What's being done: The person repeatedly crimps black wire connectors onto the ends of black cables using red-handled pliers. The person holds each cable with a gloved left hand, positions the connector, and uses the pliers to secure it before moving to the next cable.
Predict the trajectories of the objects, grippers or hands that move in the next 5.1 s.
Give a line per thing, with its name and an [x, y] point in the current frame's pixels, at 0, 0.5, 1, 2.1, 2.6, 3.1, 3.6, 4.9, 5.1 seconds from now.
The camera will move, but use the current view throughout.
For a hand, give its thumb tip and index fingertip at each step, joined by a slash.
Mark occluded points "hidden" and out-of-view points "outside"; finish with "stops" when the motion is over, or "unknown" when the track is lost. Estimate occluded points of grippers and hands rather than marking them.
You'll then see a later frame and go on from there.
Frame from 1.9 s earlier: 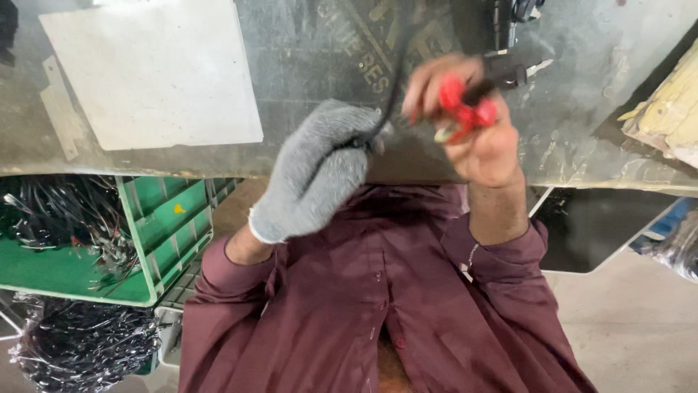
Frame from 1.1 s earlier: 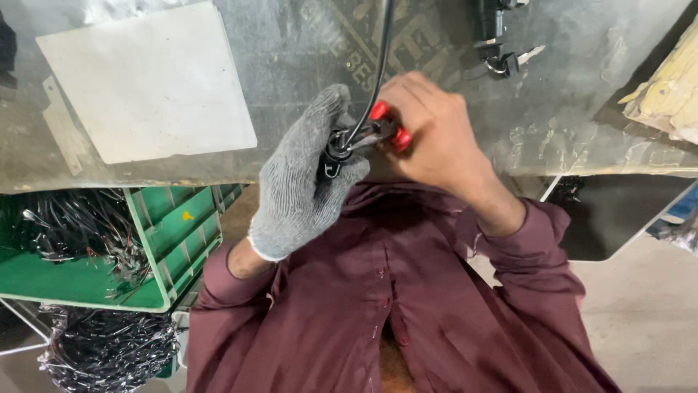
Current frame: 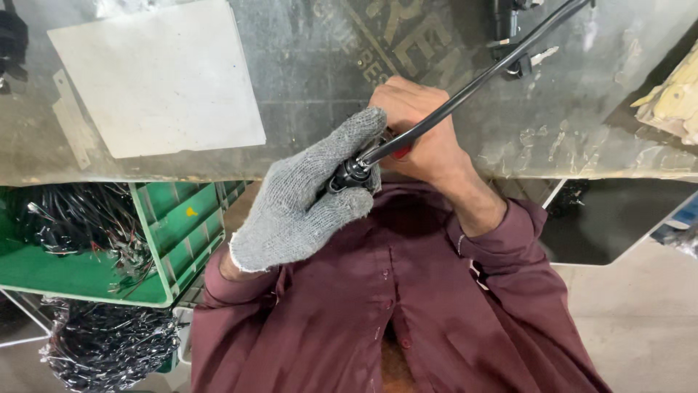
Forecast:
red-handled pliers: [397, 146] [396, 63] stops
black cable with key switch: [364, 162] [74, 85] hidden hidden hidden hidden hidden hidden hidden
black cable with key switch: hidden hidden [347, 49] [350, 122] [477, 224] [366, 108] [377, 125] [347, 92] [300, 93]
left hand: [366, 198]/[366, 116] [96, 73]/[39, 11] [340, 113]/[311, 30] [343, 148]/[351, 111] [448, 236]/[457, 210] [352, 112]/[345, 82] [373, 135]/[356, 96] [345, 121]/[337, 71] [318, 120]/[315, 79]

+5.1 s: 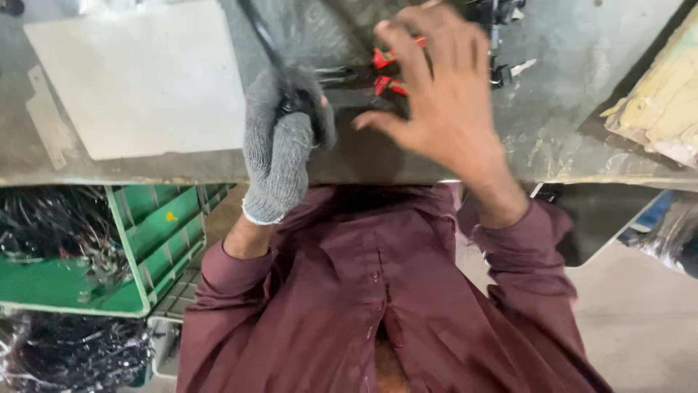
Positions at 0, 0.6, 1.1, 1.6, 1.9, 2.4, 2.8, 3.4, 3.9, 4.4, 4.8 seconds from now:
red-handled pliers: [384, 72] [404, 132] [401, 136] [399, 143] [393, 143] [399, 151] [398, 127] [395, 84] stops
black cable with key switch: [292, 96] [364, 151] [355, 147] [353, 144] [352, 140] [364, 164] [362, 165] hidden hidden hidden hidden
black cable with key switch: hidden hidden hidden hidden hidden hidden hidden hidden [323, 72] [295, 195] [357, 147]
left hand: [310, 123]/[307, 83] [351, 162]/[337, 98] [368, 174]/[339, 98] [360, 160]/[333, 102] [343, 156]/[336, 104] [368, 202]/[369, 119] [362, 204]/[372, 118] unknown
right hand: [351, 134]/[382, 55] [371, 123]/[397, 112] [377, 142]/[389, 109] [385, 141]/[405, 128] [384, 154]/[396, 130] [353, 140]/[376, 124] [356, 127]/[369, 114] unknown

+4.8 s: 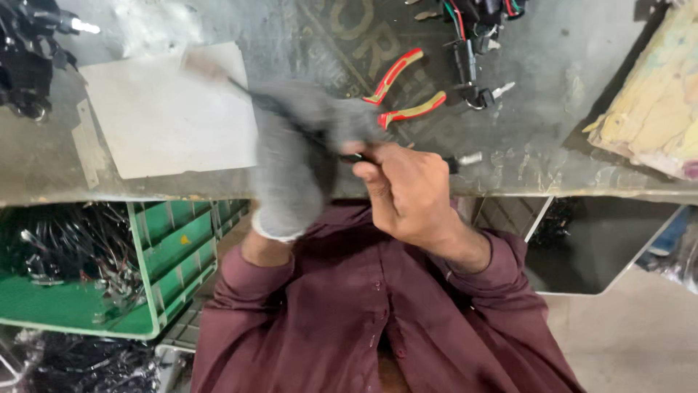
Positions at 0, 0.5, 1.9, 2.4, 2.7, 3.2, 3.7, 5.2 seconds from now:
red-handled pliers: [386, 106] [386, 106] [386, 106] [386, 106] [386, 106] [386, 106] [411, 141] [406, 153]
black cable with key switch: [349, 156] [457, 235] [368, 147] [380, 140] [360, 199] [302, 113] [364, 146] [361, 162]
left hand: [278, 132]/[314, 117] [443, 250]/[445, 232] [368, 157]/[357, 110] [383, 179]/[387, 133] [369, 210]/[377, 192] [310, 125]/[322, 98] [354, 166]/[365, 129] [369, 173]/[348, 123]
right hand: [363, 169]/[363, 154] [613, 244]/[537, 205] [384, 158]/[384, 132] [379, 161]/[373, 154] [386, 215]/[361, 195] [359, 159]/[375, 81] [394, 149]/[393, 126] [393, 137]/[415, 144]

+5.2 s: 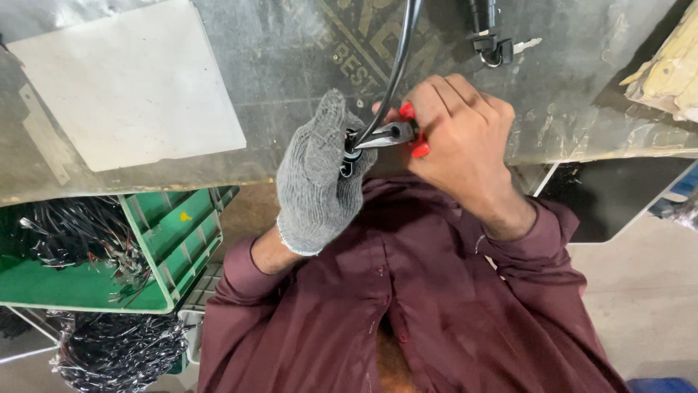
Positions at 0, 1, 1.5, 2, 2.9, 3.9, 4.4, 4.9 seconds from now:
red-handled pliers: [408, 131] [399, 140] [392, 82] stops
black cable with key switch: [356, 142] [359, 162] [3, 74] hidden hidden hidden hidden hidden
black cable with key switch: [483, 20] [483, 20] [478, 1] [276, 139] [331, 155] [348, 149] [350, 130] [366, 134]
left hand: [366, 152]/[337, 97] [357, 198]/[366, 119] [105, 75]/[4, 32] [304, 154]/[313, 122] [314, 140]/[320, 135] [340, 157]/[360, 146] [348, 150]/[327, 113] [367, 146]/[348, 116]
right hand: [392, 107]/[419, 116] [366, 127]/[379, 105] [439, 16]/outside [363, 188]/[379, 141] [346, 160]/[358, 153] [406, 117]/[377, 106] [375, 139]/[369, 93] [373, 142]/[376, 107]

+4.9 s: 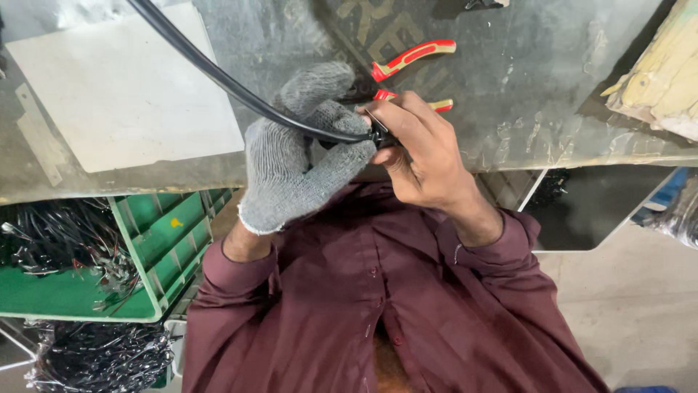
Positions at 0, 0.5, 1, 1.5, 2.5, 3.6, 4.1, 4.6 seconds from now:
red-handled pliers: [386, 79] [386, 79] [386, 79] [385, 94] [394, 128] [404, 149] [384, 102] [411, 74]
black cable with key switch: [366, 134] [372, 128] [370, 171] [302, 119] [345, 146] [374, 167] [231, 116] hidden
left hand: [365, 148]/[347, 120] [369, 153]/[376, 107] [368, 172]/[371, 150] [312, 134]/[317, 109] [365, 162]/[322, 84] [371, 204]/[378, 124] [243, 124]/[209, 82] [336, 118]/[314, 55]
right hand: [371, 145]/[374, 111] [376, 141]/[359, 114] [370, 171]/[349, 126] [369, 121]/[401, 70] [381, 134]/[390, 104] [356, 140]/[384, 119] [368, 126]/[393, 80] [468, 50]/[519, 15]

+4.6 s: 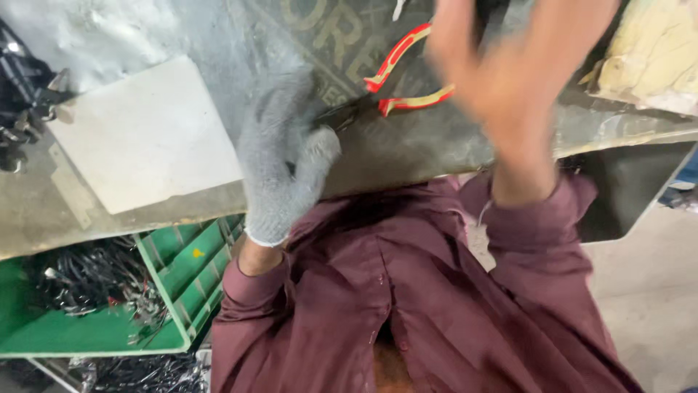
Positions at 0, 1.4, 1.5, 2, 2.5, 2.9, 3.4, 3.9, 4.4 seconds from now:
red-handled pliers: [382, 96] [382, 96] [382, 96] [382, 96] [382, 96] [382, 96] [382, 96] [382, 96] [429, 97]
black cable with key switch: [491, 27] [392, 162] [443, 224] [335, 142] [347, 150] [367, 128] [354, 191] [343, 113] [340, 149]
left hand: [319, 138]/[291, 85] [412, 225]/[417, 203] [437, 239]/[444, 216] [325, 154]/[340, 128] [343, 163]/[304, 120] [363, 158]/[348, 120] [367, 212]/[371, 183] [331, 138]/[337, 106] [317, 168]/[336, 140]
right hand: [433, 61]/[471, 24] [481, 229]/[418, 178] [608, 209]/[542, 153] [377, 141]/[359, 117] [358, 155]/[350, 126] [370, 144]/[365, 134] [374, 197]/[339, 171] [355, 161]/[370, 100] [387, 121]/[391, 91]

